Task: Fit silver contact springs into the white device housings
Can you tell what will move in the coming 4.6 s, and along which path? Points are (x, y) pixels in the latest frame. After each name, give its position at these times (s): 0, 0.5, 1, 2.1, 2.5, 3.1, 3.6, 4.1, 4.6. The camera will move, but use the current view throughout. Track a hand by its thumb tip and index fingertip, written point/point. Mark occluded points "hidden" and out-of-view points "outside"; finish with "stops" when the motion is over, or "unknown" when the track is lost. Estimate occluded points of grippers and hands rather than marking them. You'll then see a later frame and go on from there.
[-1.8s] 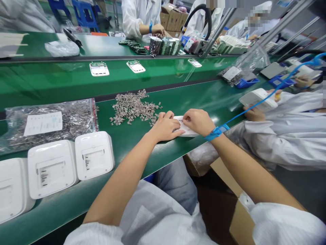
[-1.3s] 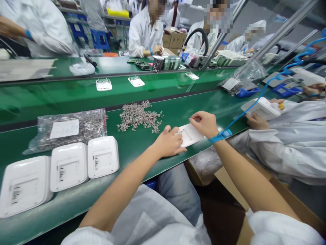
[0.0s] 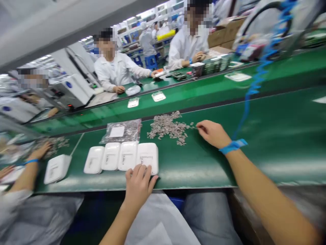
white device housing: (147, 159) (132, 158) (125, 158) stops
white device housing: hidden hidden hidden (272, 138) (272, 138) (217, 141) (196, 135) (195, 137) (198, 136)
left hand: (154, 174)/(151, 168) (136, 172)/(131, 174) (199, 130)/(197, 130) (202, 134)/(200, 134) (202, 139)/(201, 138) (204, 137)/(199, 136) (195, 131)/(193, 129) (195, 131)/(191, 129) (201, 137)/(199, 138)

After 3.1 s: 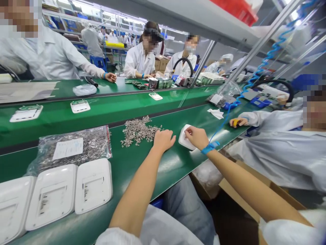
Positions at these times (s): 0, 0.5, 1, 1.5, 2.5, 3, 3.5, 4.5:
white device housing: (187, 137) (176, 134) (174, 136) (177, 135) (177, 135) (176, 136) (176, 136) (172, 137)
left hand: (175, 136)/(170, 137) (167, 133)/(165, 131) (168, 133)/(164, 132) (174, 137)/(171, 138) (175, 140)/(173, 143) stops
right hand: (186, 131)/(186, 133) (182, 132)/(180, 133) (170, 130)/(171, 131) (171, 128)/(171, 130) (170, 131)/(170, 130) (175, 135)/(172, 135) stops

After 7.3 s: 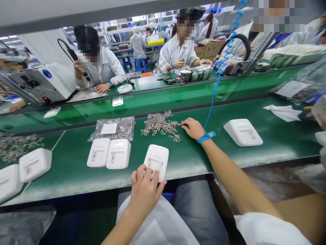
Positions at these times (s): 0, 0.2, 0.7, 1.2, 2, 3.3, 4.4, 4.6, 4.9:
white device housing: (156, 162) (145, 156) (125, 157) (109, 156) stops
white device housing: (243, 132) (243, 132) (243, 132) (243, 132) (243, 132) (189, 151) (185, 153) stops
left hand: (162, 179)/(158, 172) (153, 170)/(149, 167) (132, 169)/(129, 169) (145, 146)/(142, 146) (196, 138)/(192, 137) (182, 148)/(182, 147) (178, 146)/(172, 146) (179, 146)/(177, 146) (179, 146)/(178, 147)
right hand: (183, 125)/(183, 126) (184, 126)/(184, 127) (182, 123)/(180, 124) (178, 119)/(176, 119) (211, 121)/(209, 122) (189, 141)/(187, 141) (182, 145)/(182, 146) stops

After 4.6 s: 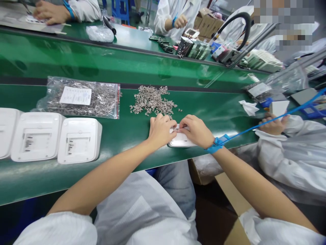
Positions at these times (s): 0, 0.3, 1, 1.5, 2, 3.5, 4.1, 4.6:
white device housing: (180, 137) (180, 136) (180, 135) (181, 135) (181, 134) (160, 137) (125, 130) (124, 130)
white device housing: hidden hidden hidden (240, 117) (240, 117) (222, 129) (194, 137) (193, 135)
left hand: (175, 131)/(173, 130) (176, 130)/(174, 131) (177, 130)/(175, 133) (178, 130)/(175, 134) (176, 130)/(174, 134) (155, 140)/(147, 145) (124, 131)/(119, 139) (175, 123)/(176, 122)
right hand: (178, 128)/(181, 130) (180, 128)/(182, 131) (183, 134)/(179, 132) (183, 134)/(178, 132) (182, 131)/(181, 133) (212, 135)/(214, 135) (179, 124)/(179, 128) (178, 117)/(177, 119)

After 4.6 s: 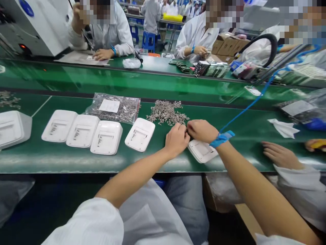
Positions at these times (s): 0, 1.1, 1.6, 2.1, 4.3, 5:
left hand: (186, 134)/(187, 132) (191, 126)/(191, 127) (196, 127)/(193, 130) (194, 122)/(193, 126) unknown
right hand: (189, 128)/(189, 130) (198, 124)/(193, 127) (199, 124)/(196, 125) (197, 127)/(199, 132) unknown

